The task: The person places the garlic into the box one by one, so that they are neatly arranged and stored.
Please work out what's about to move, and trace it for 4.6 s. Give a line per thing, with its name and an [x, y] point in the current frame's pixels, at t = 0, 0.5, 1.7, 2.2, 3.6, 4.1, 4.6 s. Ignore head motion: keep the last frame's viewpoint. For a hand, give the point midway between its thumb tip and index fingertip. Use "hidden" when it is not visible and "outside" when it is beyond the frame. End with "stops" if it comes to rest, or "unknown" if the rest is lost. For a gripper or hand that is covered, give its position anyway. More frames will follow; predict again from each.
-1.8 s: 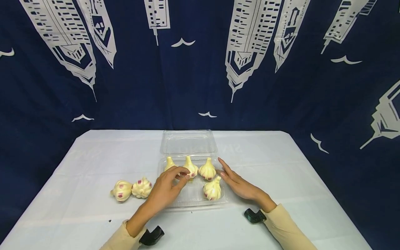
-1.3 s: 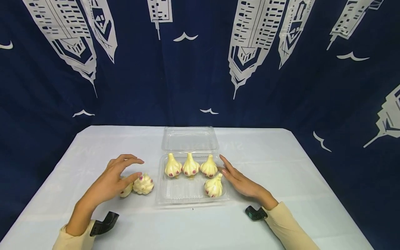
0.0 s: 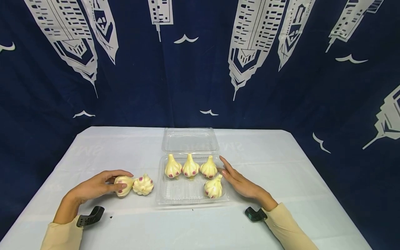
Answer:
garlic bulb with purple spots: [124, 185] [122, 176] [160, 171] [179, 177] [193, 186] [195, 182] [195, 182]
left hand: [133, 181] [133, 173] [172, 170] [190, 177] [202, 184] [198, 182] [168, 169]

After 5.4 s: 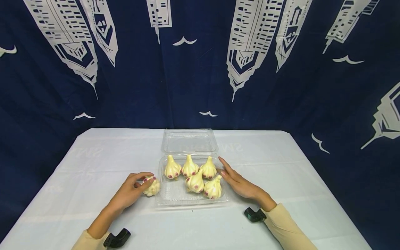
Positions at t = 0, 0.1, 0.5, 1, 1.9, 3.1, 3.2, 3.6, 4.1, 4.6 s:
garlic bulb with purple spots: [151, 186] [151, 186] [148, 187] [144, 179] [160, 176] [174, 187] [174, 186] [175, 191] stops
left hand: [158, 177] [158, 178] [155, 179] [150, 171] [168, 175] [184, 186] [183, 185] [164, 158] [164, 144] [168, 147]

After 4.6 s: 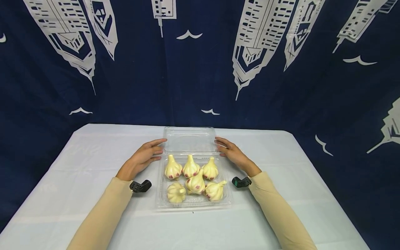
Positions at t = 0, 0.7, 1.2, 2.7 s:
clear plastic clamshell box: [193, 169] [193, 163] [194, 167] [193, 179]
left hand: [168, 145] [164, 133] [160, 136] [164, 190]
right hand: [221, 142] [227, 133] [237, 139] [232, 187]

